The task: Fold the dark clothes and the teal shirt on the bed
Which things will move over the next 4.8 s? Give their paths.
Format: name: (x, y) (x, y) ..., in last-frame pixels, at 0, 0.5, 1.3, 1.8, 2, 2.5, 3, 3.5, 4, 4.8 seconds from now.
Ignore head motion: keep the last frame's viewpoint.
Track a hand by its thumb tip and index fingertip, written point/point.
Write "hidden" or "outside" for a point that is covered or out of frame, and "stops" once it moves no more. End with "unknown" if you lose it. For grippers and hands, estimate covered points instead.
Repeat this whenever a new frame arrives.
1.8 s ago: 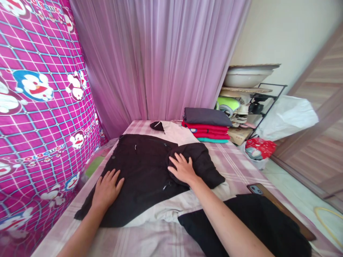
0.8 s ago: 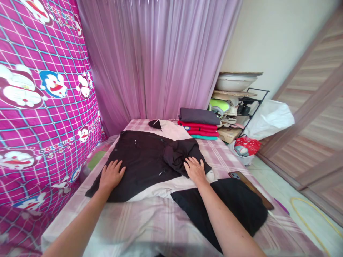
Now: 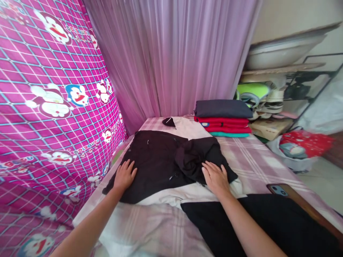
left hand: (135, 169)/(134, 161) (134, 171)/(134, 167) (135, 171)/(134, 167) (139, 172)/(137, 165) (139, 172)/(137, 165) (138, 172)/(137, 164) (138, 173)/(139, 166) (138, 173)/(140, 166) (138, 173)/(139, 165) (155, 175)/(158, 166)
right hand: (204, 168)/(201, 164) (201, 167)/(199, 161) (202, 168)/(200, 163) (203, 168)/(201, 163) (203, 168)/(203, 163) (205, 170)/(203, 165) (205, 170)/(203, 166) (205, 170)/(204, 166) (206, 168)/(204, 160) (234, 176)/(231, 169)

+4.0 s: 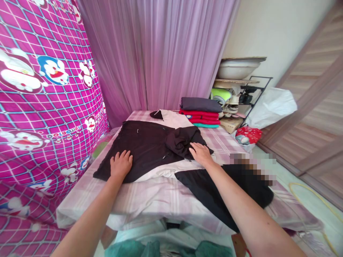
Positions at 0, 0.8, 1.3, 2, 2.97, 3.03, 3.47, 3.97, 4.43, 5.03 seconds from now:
black and white hooded jacket: (159, 145) (159, 145) (160, 147) (160, 147) (162, 149) (162, 148) (161, 149) (161, 147) (160, 149) (163, 139)
left hand: (131, 156)/(130, 151) (149, 156)/(151, 149) (161, 167)/(161, 157) (161, 167)/(161, 158) (160, 165)/(161, 157) (160, 165)/(161, 157) (159, 166)/(160, 157) (145, 168)/(146, 166) (125, 178)/(131, 169) (136, 144)/(133, 143)
right hand: (191, 148)/(189, 143) (210, 153)/(208, 149) (221, 166)/(217, 165) (195, 128)/(193, 124) (217, 155)/(214, 156) (217, 154)/(214, 156) (217, 152)/(212, 154) (202, 143)/(205, 145) (211, 125)/(211, 124) (203, 123)/(206, 121)

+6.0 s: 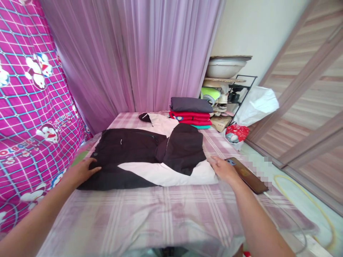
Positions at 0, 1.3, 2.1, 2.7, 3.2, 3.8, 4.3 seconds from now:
left hand: (99, 165)/(96, 162) (98, 163)/(95, 164) (107, 160)/(106, 157) (148, 172)/(147, 161) (152, 166)/(149, 157) (170, 166)/(169, 155) (127, 167)/(127, 157)
right hand: (212, 161)/(210, 157) (165, 128)/(165, 127) (178, 147)/(178, 142) (168, 154)/(167, 147) unknown

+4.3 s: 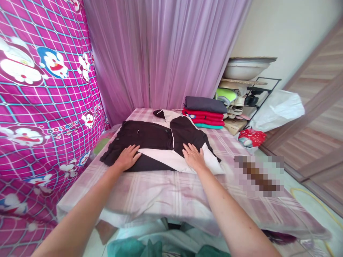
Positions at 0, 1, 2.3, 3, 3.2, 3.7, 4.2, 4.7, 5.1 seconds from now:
left hand: (143, 153)/(143, 145) (136, 147)/(133, 140) (143, 155)/(141, 148) unknown
right hand: (184, 150)/(183, 144) (183, 150)/(183, 144) (210, 151)/(209, 153) (191, 150)/(192, 145) stops

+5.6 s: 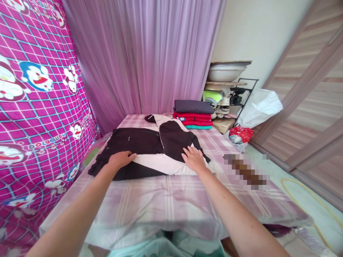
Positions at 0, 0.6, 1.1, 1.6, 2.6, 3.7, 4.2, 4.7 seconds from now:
left hand: (136, 155)/(133, 155) (159, 126)/(156, 126) (164, 125)/(162, 124) unknown
right hand: (183, 153)/(183, 148) (182, 154)/(182, 149) (181, 156)/(182, 149) (185, 152)/(191, 142) (197, 158)/(187, 151) (167, 140)/(166, 143) (176, 139)/(174, 142) (177, 141)/(175, 143)

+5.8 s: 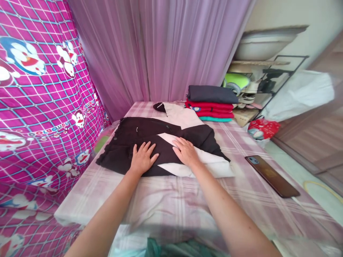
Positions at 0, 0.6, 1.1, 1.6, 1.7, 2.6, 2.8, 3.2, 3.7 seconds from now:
left hand: (157, 154)/(156, 144) (157, 153)/(155, 144) (154, 153)/(153, 144) (155, 153)/(153, 144) (154, 153)/(153, 144) (155, 152)/(155, 149) (161, 147)/(159, 146) (181, 154)/(182, 145) (181, 154)/(181, 145)
right hand: (174, 146)/(171, 141) (196, 153)/(193, 148) (196, 154)/(193, 149) (196, 154)/(193, 149) (197, 154)/(193, 149) (182, 148)/(181, 141) (182, 147)/(181, 140) (198, 153)/(195, 145) (200, 149)/(199, 141)

